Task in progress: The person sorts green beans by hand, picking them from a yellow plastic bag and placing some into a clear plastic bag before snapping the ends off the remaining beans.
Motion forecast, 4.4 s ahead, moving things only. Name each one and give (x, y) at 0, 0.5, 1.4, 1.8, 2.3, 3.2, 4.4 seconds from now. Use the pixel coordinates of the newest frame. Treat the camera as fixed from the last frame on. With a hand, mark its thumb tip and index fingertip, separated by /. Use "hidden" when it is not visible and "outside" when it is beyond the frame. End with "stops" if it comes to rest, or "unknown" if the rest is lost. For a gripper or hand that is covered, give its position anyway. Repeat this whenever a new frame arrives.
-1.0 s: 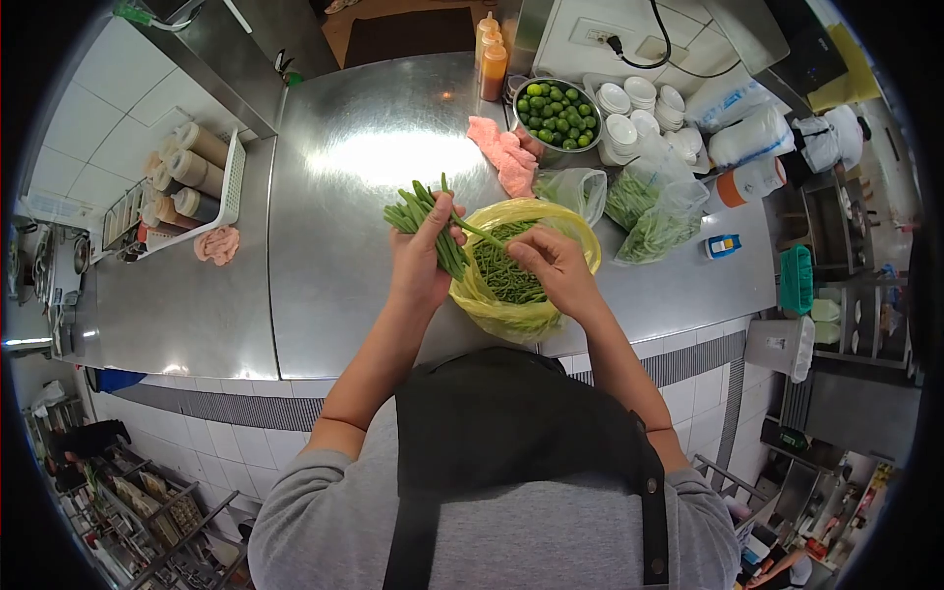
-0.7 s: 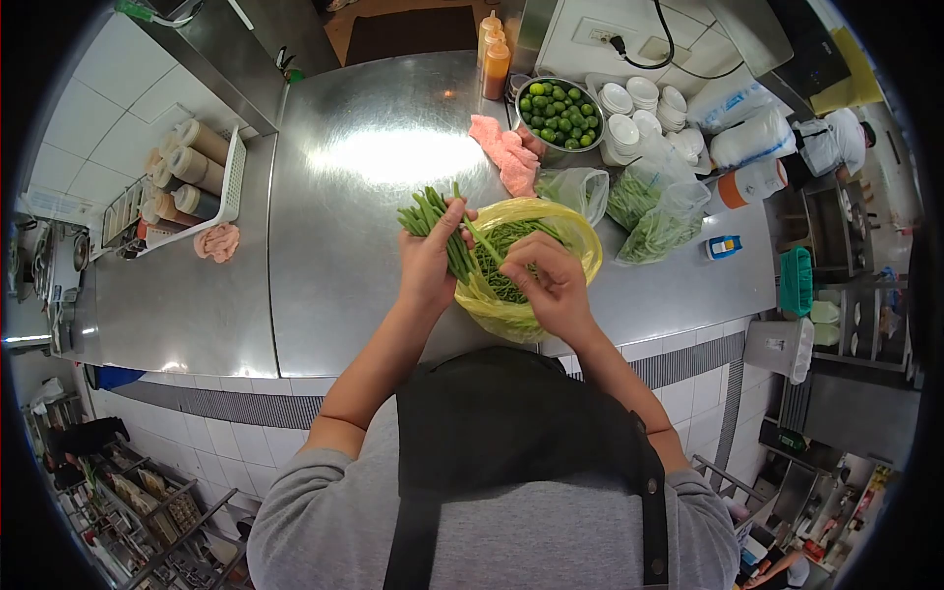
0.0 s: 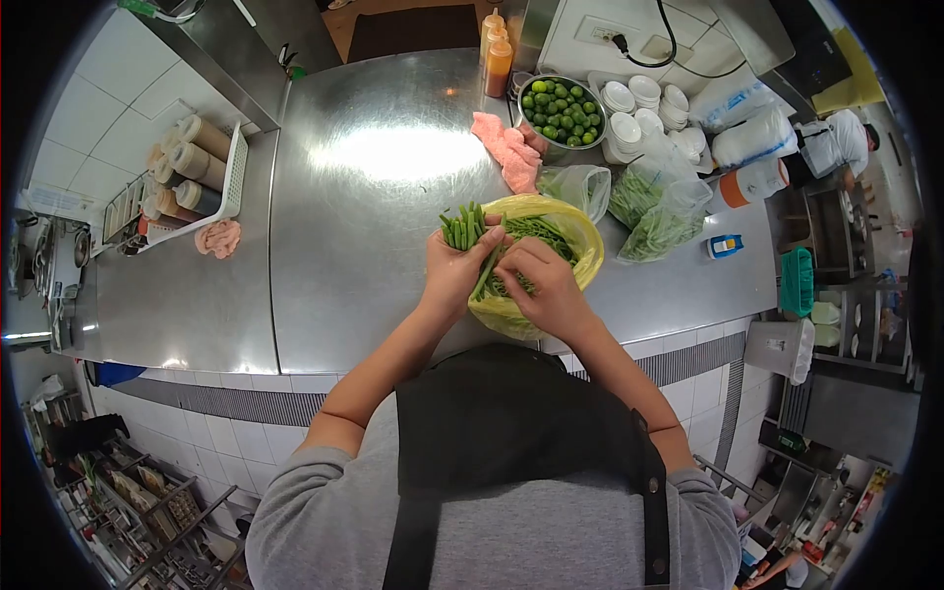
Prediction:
bunch of green beans: (468, 239) (469, 247) (489, 243) (466, 235) (455, 235) (471, 258) (466, 243)
left hand: (497, 230)/(496, 221) (498, 238)/(499, 232) (531, 250)/(520, 236) (508, 238)/(496, 233) (494, 228)/(488, 226) (505, 262)/(499, 250) (490, 231)/(486, 222)
right hand: (499, 274)/(505, 271) (569, 227)/(576, 226) (534, 241)/(534, 236) (541, 242)/(539, 254) (514, 263)/(517, 265) (527, 222)/(531, 217) (498, 257)/(498, 251)

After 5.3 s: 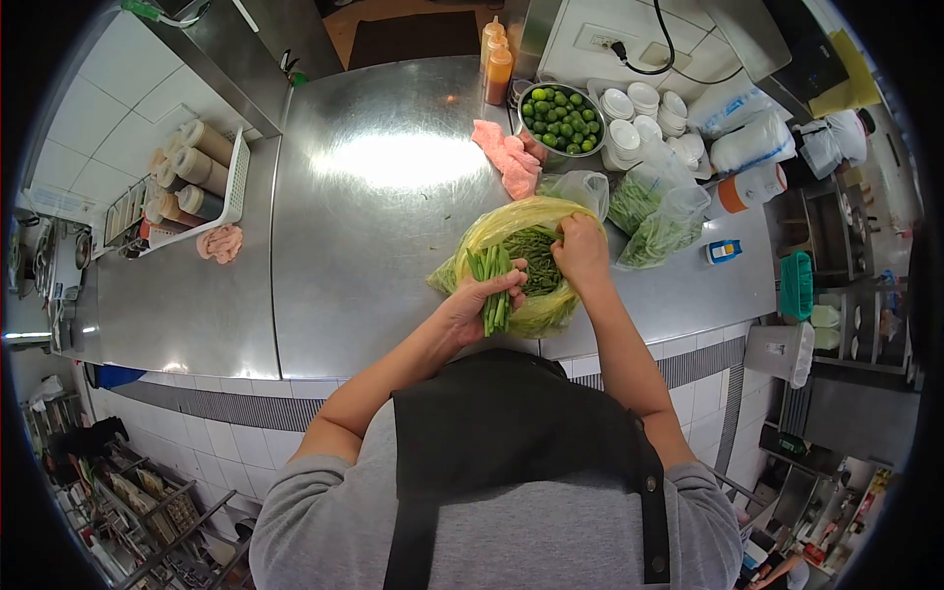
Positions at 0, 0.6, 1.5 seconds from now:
bunch of green beans: (493, 280) (485, 259) (482, 255)
left hand: (512, 269)/(521, 262) (515, 250)/(506, 238) (493, 257)/(490, 236)
right hand: (565, 238)/(563, 232) (522, 286)/(527, 278) (550, 275)/(552, 284)

